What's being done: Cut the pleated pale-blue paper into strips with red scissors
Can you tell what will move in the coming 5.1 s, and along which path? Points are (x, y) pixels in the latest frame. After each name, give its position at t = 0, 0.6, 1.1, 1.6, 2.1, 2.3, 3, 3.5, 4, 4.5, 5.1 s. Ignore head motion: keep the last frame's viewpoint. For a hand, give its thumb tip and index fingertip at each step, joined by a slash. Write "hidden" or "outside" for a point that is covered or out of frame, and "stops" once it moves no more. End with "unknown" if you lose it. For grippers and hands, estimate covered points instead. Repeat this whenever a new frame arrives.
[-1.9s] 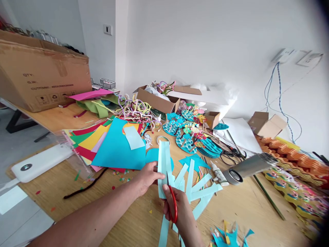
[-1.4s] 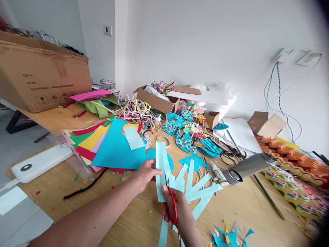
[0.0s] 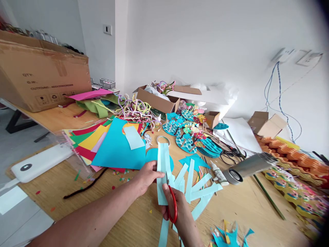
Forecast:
pleated pale-blue paper: (163, 173) (162, 173) (163, 176) (163, 176) (162, 177) (162, 177) (163, 180) (162, 180) (162, 181) (162, 184) (162, 185)
right hand: (163, 183)/(162, 206) (162, 183)/(163, 209) (162, 182)/(160, 202) (164, 182)/(161, 205) (162, 183)/(162, 204) (162, 183)/(162, 204) (160, 185)/(165, 201) stops

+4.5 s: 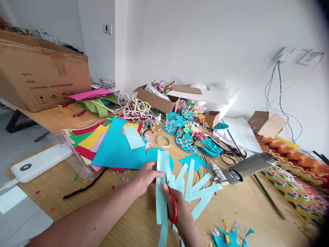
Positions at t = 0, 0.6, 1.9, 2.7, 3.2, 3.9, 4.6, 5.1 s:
pleated pale-blue paper: (162, 184) (162, 184) (161, 186) (162, 190) (162, 190) (162, 191) (161, 193) (162, 195)

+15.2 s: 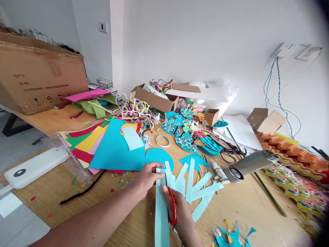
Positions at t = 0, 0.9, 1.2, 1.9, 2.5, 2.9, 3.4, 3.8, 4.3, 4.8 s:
red-handled scissors: (171, 200) (171, 200) (171, 200) (171, 199) (172, 200) (172, 199) (181, 194) (186, 194) (190, 193) (194, 192)
pleated pale-blue paper: (161, 204) (161, 206) (161, 205) (160, 206) (160, 206) (159, 206) (166, 197) (157, 175) (160, 166) (159, 163)
left hand: (166, 174)/(166, 167) (165, 174)/(165, 167) (166, 174)/(165, 167) (166, 176)/(166, 168) (166, 176)/(166, 168) (166, 177)/(167, 168) (155, 156)/(152, 155) (142, 147)/(140, 145) (157, 154)/(158, 152) (165, 164)/(168, 168)
right hand: (161, 185)/(165, 203) (161, 186)/(166, 205) (162, 186)/(167, 203) (163, 184)/(167, 204) (163, 184)/(165, 207) (163, 184)/(164, 208) (173, 179)/(170, 199) (176, 179)/(170, 190) (178, 183)/(178, 185) (185, 180)/(183, 181)

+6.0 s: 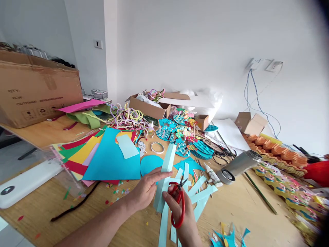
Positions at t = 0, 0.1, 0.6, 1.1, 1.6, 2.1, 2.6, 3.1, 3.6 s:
red-handled scissors: (178, 199) (176, 199) (174, 199) (175, 199) (179, 197) (177, 198) (177, 200) (167, 208) (166, 206)
pleated pale-blue paper: (165, 176) (163, 178) (159, 181) (161, 181) (164, 177) (158, 169) (151, 157) (151, 157) (153, 160)
left hand: (158, 182)/(172, 173) (157, 182)/(170, 170) (155, 174)/(160, 156) (154, 171)/(149, 145) (167, 185)/(168, 185) (162, 177)/(162, 176) (158, 171)/(159, 167) (157, 171)/(158, 166) (158, 175)/(160, 168)
right hand: (165, 191)/(168, 193) (164, 192)/(168, 195) (162, 193)/(167, 197) (163, 192)/(167, 196) (167, 191)/(171, 194) (165, 191)/(169, 194) (169, 187)/(164, 200) (157, 196)/(157, 214) (157, 196)/(156, 214)

